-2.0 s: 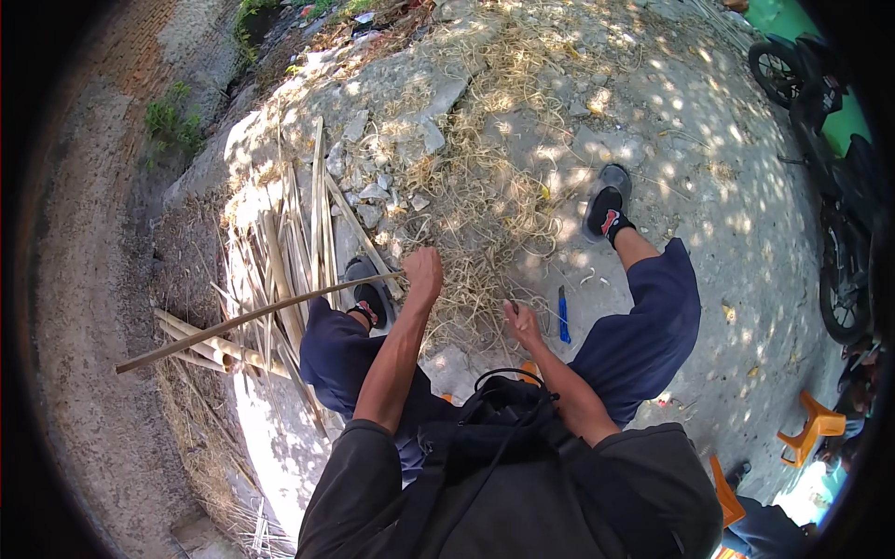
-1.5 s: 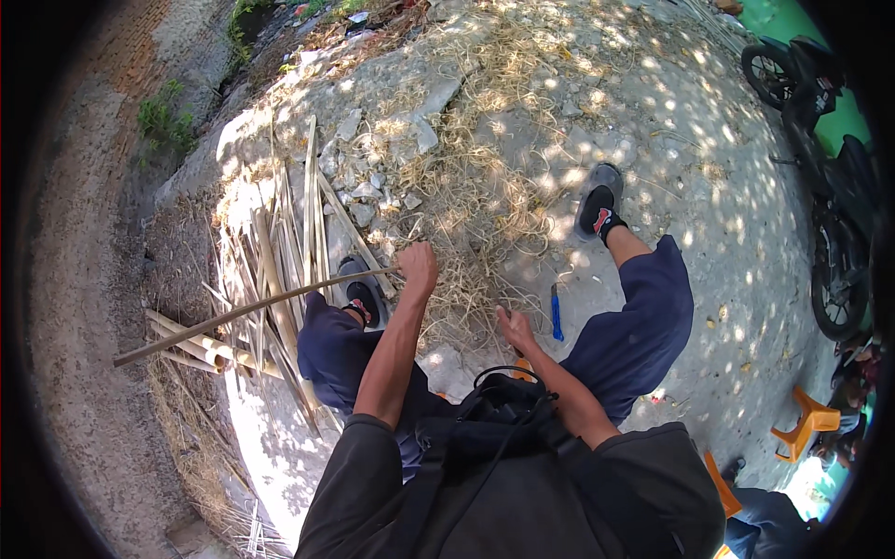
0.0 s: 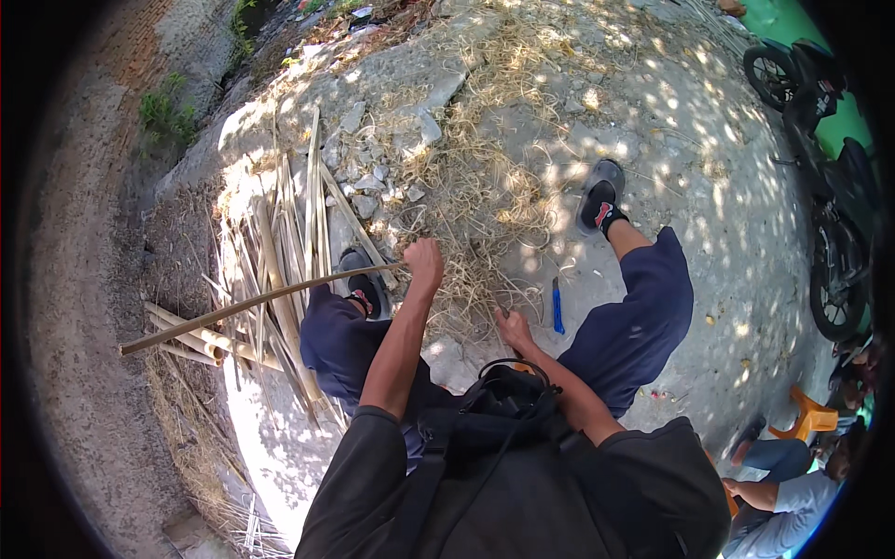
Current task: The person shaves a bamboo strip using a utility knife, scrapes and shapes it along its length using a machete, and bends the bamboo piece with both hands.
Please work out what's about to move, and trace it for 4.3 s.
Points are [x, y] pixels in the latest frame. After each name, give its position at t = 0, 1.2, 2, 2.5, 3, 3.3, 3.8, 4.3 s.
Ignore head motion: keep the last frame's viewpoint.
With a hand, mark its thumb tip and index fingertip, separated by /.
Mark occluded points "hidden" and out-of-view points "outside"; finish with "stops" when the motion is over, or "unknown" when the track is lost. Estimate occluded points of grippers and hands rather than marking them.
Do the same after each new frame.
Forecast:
long thin bamboo strip: [280, 292] [278, 311] [296, 335] [288, 332] [281, 332] [280, 333] [273, 330] [258, 297]
wooden-handled machete: [491, 295] [500, 274] [472, 282] [467, 282] [465, 284] [471, 281] [464, 291] [465, 296]
left hand: [430, 249]/[431, 254] [402, 272]/[403, 268] [378, 282]/[382, 278] [376, 277]/[379, 277] [373, 276]/[372, 276] [378, 277]/[376, 275] [377, 275]/[377, 278] [397, 266]/[396, 269]
right hand: [496, 307]/[505, 316] [502, 282]/[501, 300] [478, 294]/[481, 307] [472, 296]/[478, 305] [470, 296]/[474, 304] [474, 296]/[479, 305] [467, 305]/[473, 318] [470, 312]/[481, 332]

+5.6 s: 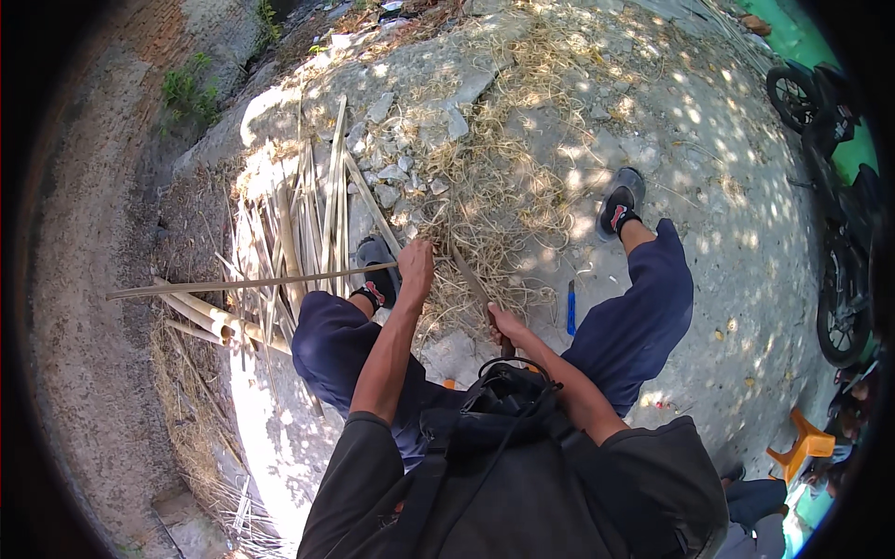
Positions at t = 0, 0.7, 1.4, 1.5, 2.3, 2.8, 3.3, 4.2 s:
long thin bamboo strip: [277, 281] [276, 289] [271, 310] [282, 301] [286, 318] [287, 325] stops
wooden-handled machete: [475, 285] [473, 289] [473, 295] [480, 283] [492, 294] [487, 287] [478, 287] [478, 276]
left hand: [426, 251]/[425, 255] [420, 255]/[419, 256] [407, 260]/[406, 265] [419, 257]/[419, 257] [418, 260]/[417, 256] [412, 276]/[407, 269] [411, 270]/[409, 268] [373, 267]/[370, 270]
right hand: [489, 304]/[490, 328] [489, 305]/[492, 327] [477, 315]/[491, 337] [495, 303]/[492, 329] [495, 309]/[509, 321] [485, 301]/[493, 308] [495, 305]/[494, 327] [484, 290]/[490, 303]

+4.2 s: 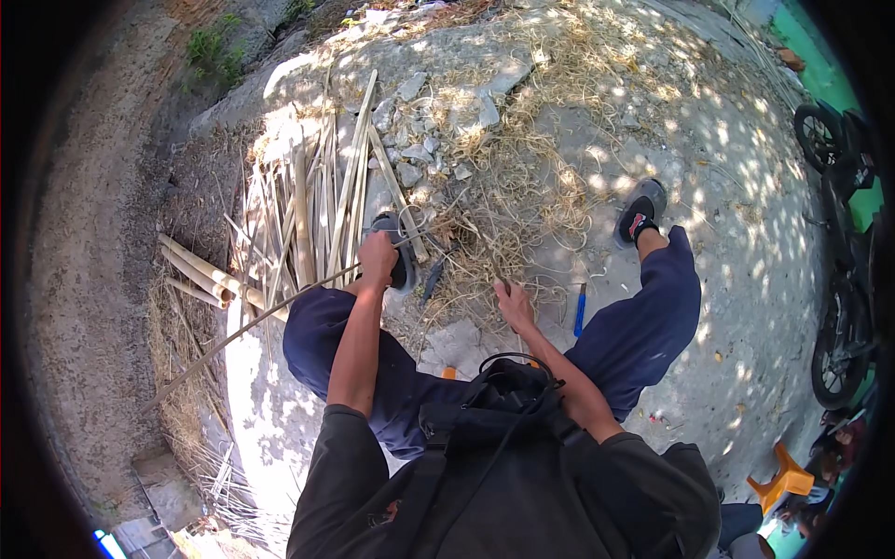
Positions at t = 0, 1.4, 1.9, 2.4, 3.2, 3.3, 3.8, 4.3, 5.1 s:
long thin bamboo strip: [296, 296] [300, 309] [296, 305] [291, 311] [297, 310] [294, 303] [327, 342] [314, 333] [317, 329]
wooden-handled machete: [494, 266] [483, 274] [479, 270] [466, 270] [477, 278] [477, 272] [471, 267] [464, 261] [469, 259]
left hand: [388, 244]/[385, 247] [384, 258]/[383, 257] [385, 252]/[382, 252] [382, 261]/[381, 260] [389, 253]/[387, 253] [396, 246]/[393, 248] [431, 262]/[429, 264] [401, 270]/[397, 267] [401, 262]/[397, 261]
right hand: [498, 281]/[503, 295] [489, 287]/[499, 290] [484, 278]/[497, 286] [474, 278]/[480, 282] [484, 286]/[495, 291] [485, 287]/[496, 292] [480, 280]/[491, 289] [467, 277]/[478, 280] [475, 270]/[482, 276]

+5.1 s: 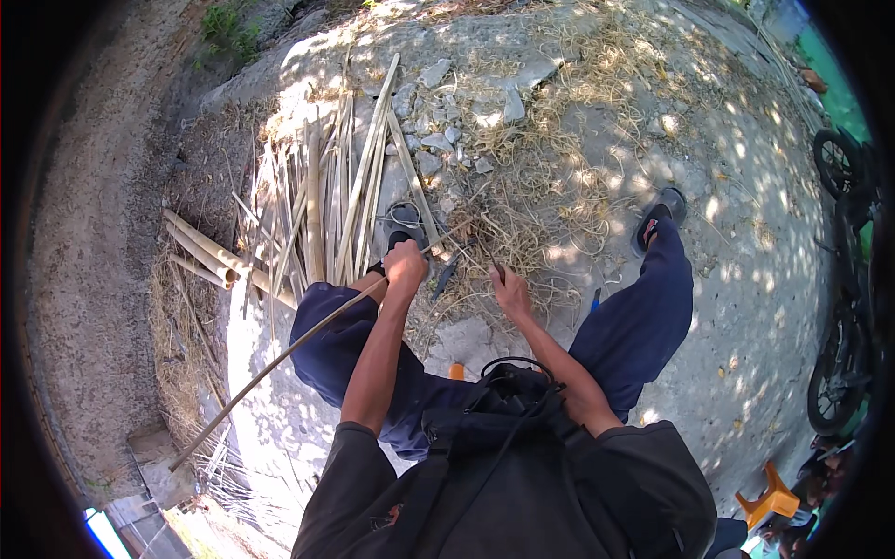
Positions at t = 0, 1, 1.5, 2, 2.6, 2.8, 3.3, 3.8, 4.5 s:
long thin bamboo strip: [326, 321] [337, 326] [340, 328] [339, 328] [348, 328] [342, 328] [343, 331] [348, 331] [343, 337]
wooden-handled machete: [487, 257] [486, 237] [486, 243] [483, 243] [498, 226] [497, 228] [501, 235] [497, 234] [489, 227]
right hand: [492, 270]/[498, 276] [487, 249]/[493, 255] [492, 255]/[502, 260] [490, 252]/[502, 259] [500, 242]/[508, 252] [496, 244]/[506, 254] [502, 249]/[512, 260] [497, 250]/[509, 259] [487, 241]/[495, 247]

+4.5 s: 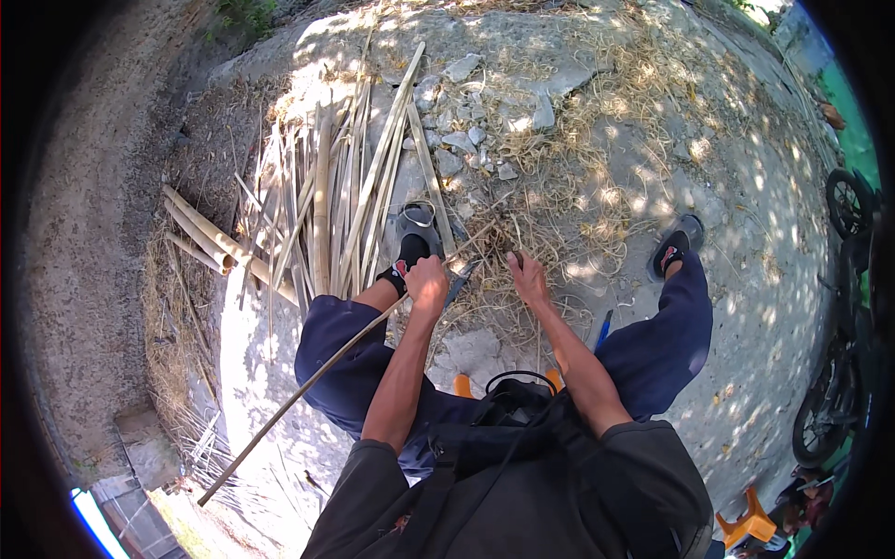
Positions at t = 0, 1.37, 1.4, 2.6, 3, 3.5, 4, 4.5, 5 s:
long thin bamboo strip: [350, 344] [351, 335] [351, 334] [316, 309] [310, 320] [320, 287] [414, 219] [434, 203] [447, 216]
wooden-handled machete: [512, 239] [522, 272] [522, 273] [506, 219] [534, 181] [627, 152] [667, 117] [686, 109] [675, 146]
left hand: [440, 267]/[435, 270] [439, 268]/[436, 270] [440, 268]/[437, 270] [423, 246]/[414, 250] [394, 256]/[387, 260] [423, 228]/[415, 228] [472, 212]/[467, 207] [461, 199]/[461, 193] [470, 215]/[469, 206]
right hand: [508, 255]/[514, 260] [525, 288]/[531, 294] [525, 289]/[531, 295] [513, 268]/[526, 267] [549, 241]/[564, 244] [609, 222]/[615, 227] [646, 217]/[653, 208] [657, 207]/[668, 211] [665, 215]/[655, 215]

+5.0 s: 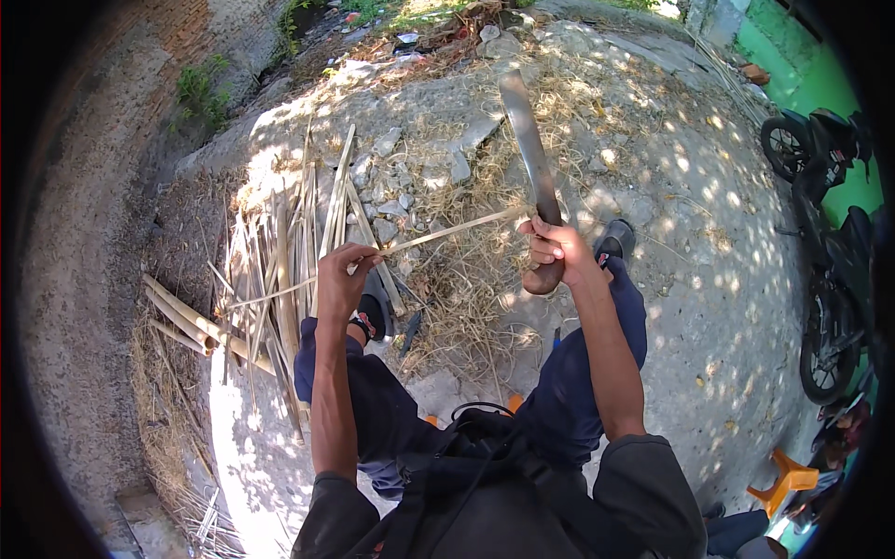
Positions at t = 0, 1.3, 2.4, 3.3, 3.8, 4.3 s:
long thin bamboo strip: [357, 261] [334, 253] [386, 298] [340, 298] [299, 345] [315, 351]
wooden-handled machete: [531, 157] [476, 176] [586, 146] [543, 156] [454, 206] [434, 307]
left hand: [377, 259]/[375, 253] [345, 253]/[348, 249] [400, 291]/[400, 301] [389, 269]/[385, 267] [358, 312]/[360, 312] [354, 321]/[358, 320]
right hand: [538, 217]/[532, 221] [521, 252]/[524, 246] [530, 210]/[532, 202] [524, 213]/[527, 226] [467, 260]/[483, 274] [442, 322]/[451, 325]

